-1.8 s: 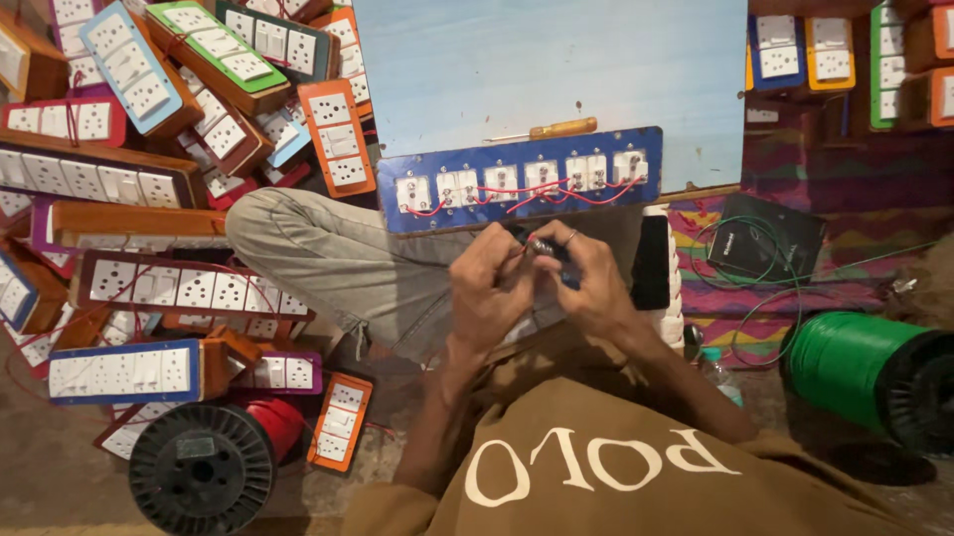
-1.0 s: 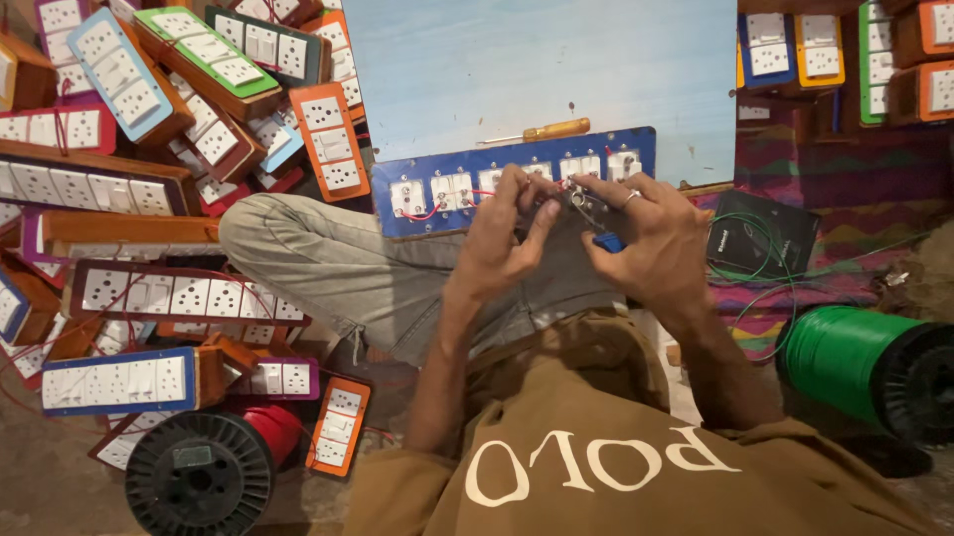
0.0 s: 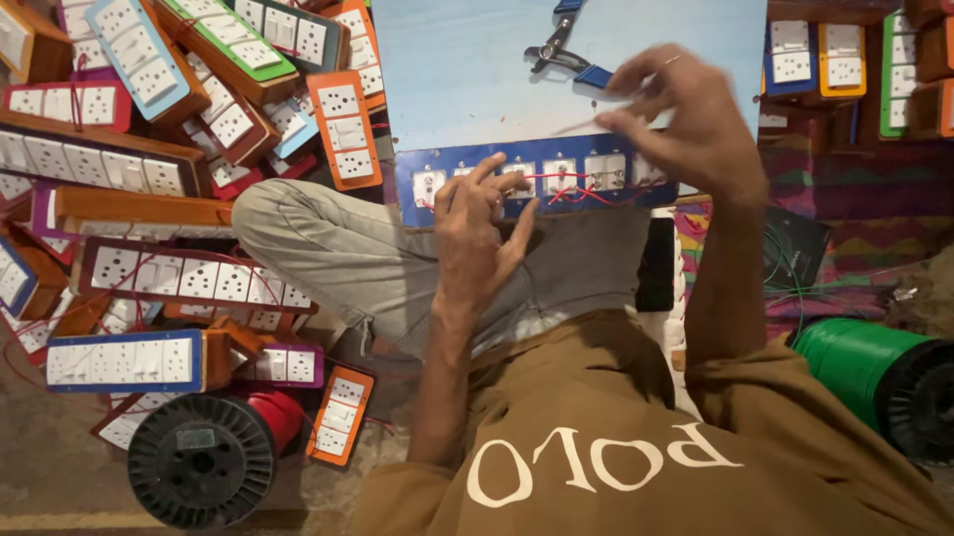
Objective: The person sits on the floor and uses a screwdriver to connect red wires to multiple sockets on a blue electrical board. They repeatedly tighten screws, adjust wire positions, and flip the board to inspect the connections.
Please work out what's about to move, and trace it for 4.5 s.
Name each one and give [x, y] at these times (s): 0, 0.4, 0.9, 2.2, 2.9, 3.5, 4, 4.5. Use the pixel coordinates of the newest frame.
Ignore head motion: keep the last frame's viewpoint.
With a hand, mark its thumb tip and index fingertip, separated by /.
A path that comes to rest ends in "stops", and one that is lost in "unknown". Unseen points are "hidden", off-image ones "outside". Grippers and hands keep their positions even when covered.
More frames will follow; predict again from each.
yellow-handled screwdriver: [614, 119] [574, 182] [568, 189] [577, 222] [577, 218] [580, 217] [580, 216] [586, 209]
left hand: [534, 203]/[506, 190] [539, 200]/[512, 176] [527, 194]/[498, 193] [512, 187]/[509, 178] [499, 206]/[506, 185] [514, 214]/[509, 196] [511, 223]/[517, 193] [520, 212]/[525, 183]
right hand: [606, 108]/[616, 84] [563, 175]/[589, 149] [547, 190]/[566, 163] [559, 190]/[554, 185] [544, 192]/[549, 182] stops

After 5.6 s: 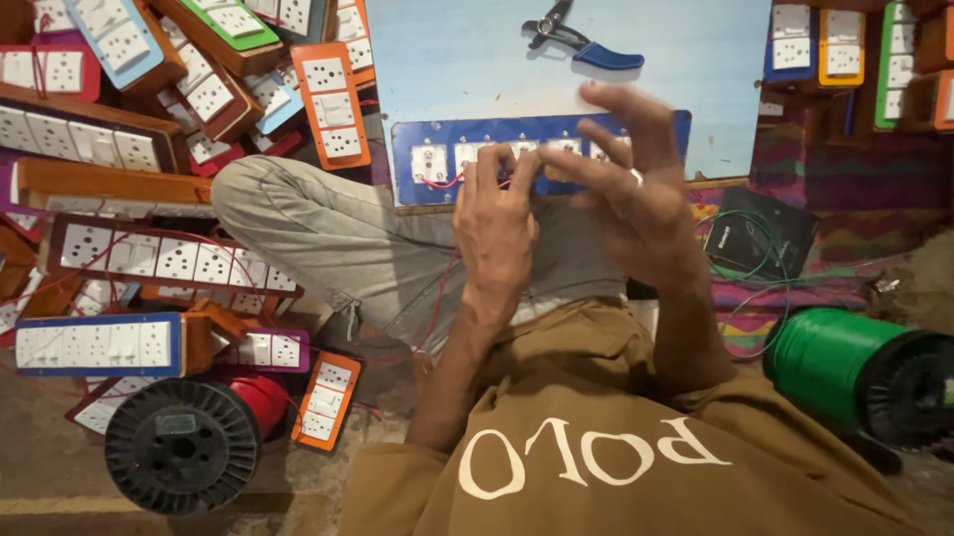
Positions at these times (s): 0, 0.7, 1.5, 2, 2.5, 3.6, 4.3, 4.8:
blue socket board: [540, 156] [544, 157] [545, 163] [545, 163] [545, 163] [545, 163] [545, 163] [532, 177]
yellow-handled screwdriver: hidden hidden [568, 103] [568, 103] [568, 103] [568, 103] [568, 103] [590, 116]
blue-handled wire stripper: [566, 34] [566, 34] [588, 146] [601, 212] [482, 238] [569, 224] [642, 192] [540, 27]
long red wire: [441, 286] [441, 286] [383, 200] [466, 183] [449, 192] [417, 295] [431, 307] hidden
left hand: [518, 194]/[541, 155] [517, 191]/[540, 148] [431, 202]/[421, 178] [452, 196]/[454, 170] [445, 211]/[435, 199] [518, 193]/[493, 207] [575, 191]/[519, 194] [459, 189]/[430, 182]
right hand: [571, 183]/[582, 155] [576, 175]/[561, 148] unknown

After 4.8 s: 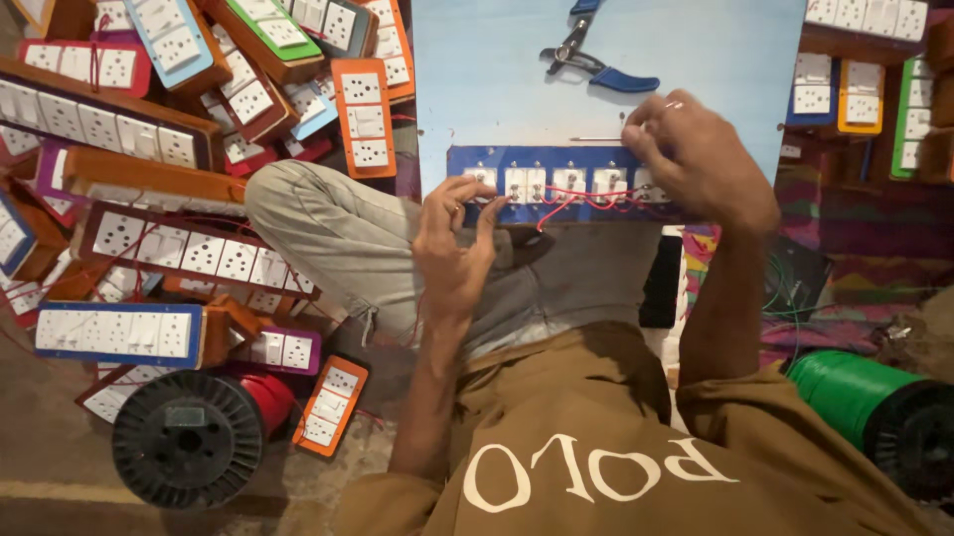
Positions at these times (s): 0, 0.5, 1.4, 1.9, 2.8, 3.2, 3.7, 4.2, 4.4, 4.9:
yellow-handled screwdriver: [626, 140] [546, 164] [548, 181] [554, 199] [561, 225] [551, 225] [542, 223] [545, 218] stops
left hand: [499, 198]/[474, 189] [505, 199]/[477, 188] [493, 199]/[469, 199] [495, 206]/[469, 185] [500, 198]/[472, 207] [441, 221]/[443, 224] [466, 208]/[467, 182] [467, 226]/[479, 191] [469, 224]/[479, 191] [472, 213]/[483, 175]
right hand: [630, 131]/[637, 119] [515, 165]/[526, 131] [510, 187]/[504, 171] [500, 239]/[484, 226] [523, 196]/[530, 183] [517, 200]/[523, 189] [512, 196]/[517, 183] stops

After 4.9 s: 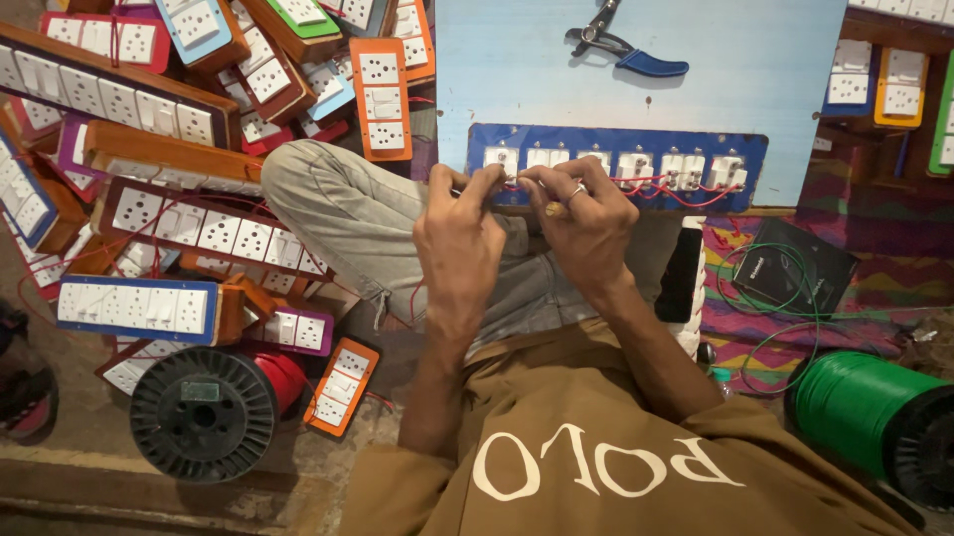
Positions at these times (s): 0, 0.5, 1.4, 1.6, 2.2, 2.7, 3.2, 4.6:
yellow-handled screwdriver: [555, 208] [551, 207] hidden hidden hidden hidden [512, 217] hidden
long red wire: [414, 295] [420, 298] [418, 290] [419, 289] [416, 291] [424, 286] hidden [482, 254]
left hand: [483, 205]/[495, 167] [496, 206]/[500, 175] [515, 184]/[492, 150] [513, 183]/[490, 154] [514, 190]/[506, 142] [530, 192]/[497, 172] [506, 200]/[518, 185] [651, 200]/[652, 179]
right hand: [523, 182]/[530, 171] [525, 184]/[529, 171] [556, 167]/[569, 150] [539, 167]/[539, 159] [512, 205]/[515, 169] [524, 198]/[501, 175] [511, 212]/[513, 192] [656, 67]/[647, 88]

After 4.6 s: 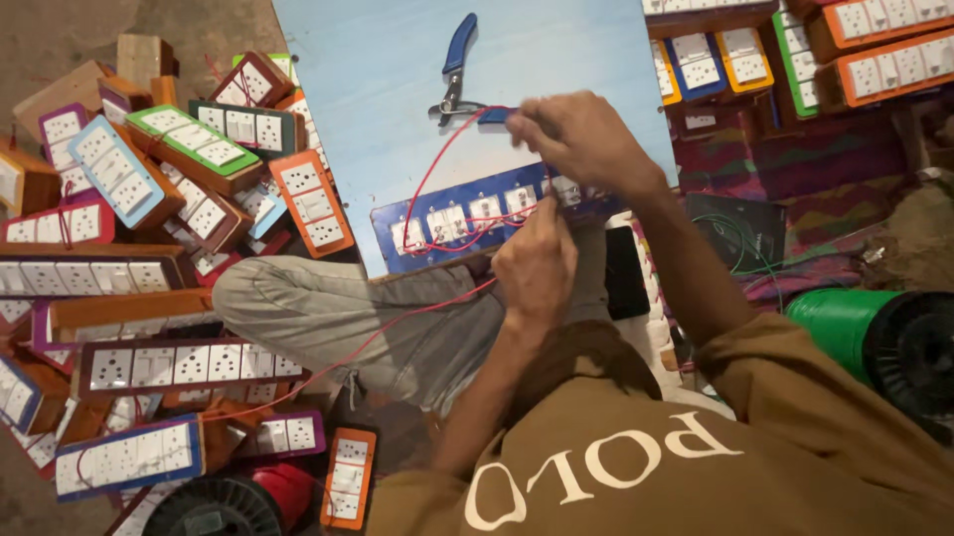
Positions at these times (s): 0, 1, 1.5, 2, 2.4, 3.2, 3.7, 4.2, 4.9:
yellow-handled screwdriver: hidden [476, 172] [476, 172] [476, 172] [476, 172] [476, 172] [570, 96] [568, 124] [568, 124]
blue-handled wire stripper: [459, 101] [668, 137] [572, 259] [584, 241] [568, 242] [476, 91] [462, 87] stops
long red wire: [425, 310] [437, 323] [404, 330] [411, 340] [389, 333] [387, 330] [398, 325] [410, 315] [411, 311]
left hand: [557, 221]/[551, 203] [542, 226]/[534, 217] [538, 241]/[530, 227] [522, 211]/[525, 193] [518, 239]/[523, 209] [489, 224]/[477, 241] [524, 226]/[529, 203] [532, 209]/[532, 201] [531, 213]/[532, 155]
right hand: [512, 118]/[518, 133] [686, 132]/[627, 155] [559, 277]/[554, 246] [567, 255]/[574, 205] [555, 250]/[554, 194] [473, 139]/[490, 71] [579, 96]/[567, 109] [587, 118]/[572, 123] [587, 118]/[570, 129]

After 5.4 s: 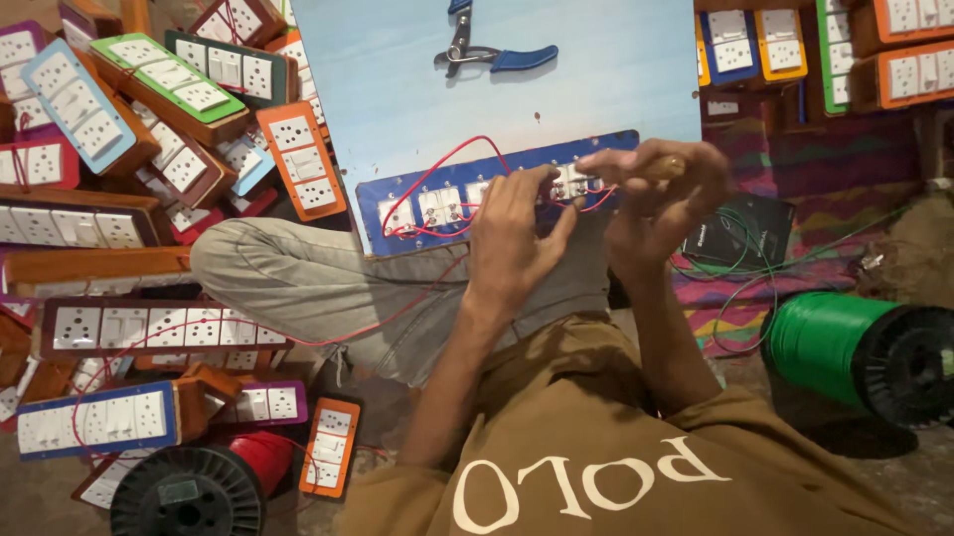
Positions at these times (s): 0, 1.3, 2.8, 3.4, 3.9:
blue socket board: [499, 194] [500, 192] [509, 356] [446, 359] [544, 134]
yellow-handled screwdriver: [644, 171] [608, 187] [519, 152] [519, 152] hidden
long red wire: [405, 308] [404, 311] [511, 449] [457, 485] [384, 325]
left hand: [569, 200]/[553, 171] [570, 192]/[558, 170] [431, 360]/[595, 337] [419, 266]/[470, 240] [511, 218]/[512, 208]
right hand: [639, 182]/[691, 154] [618, 179]/[650, 156] [697, 471]/[737, 439] [571, 364]/[588, 293] [607, 219]/[638, 153]

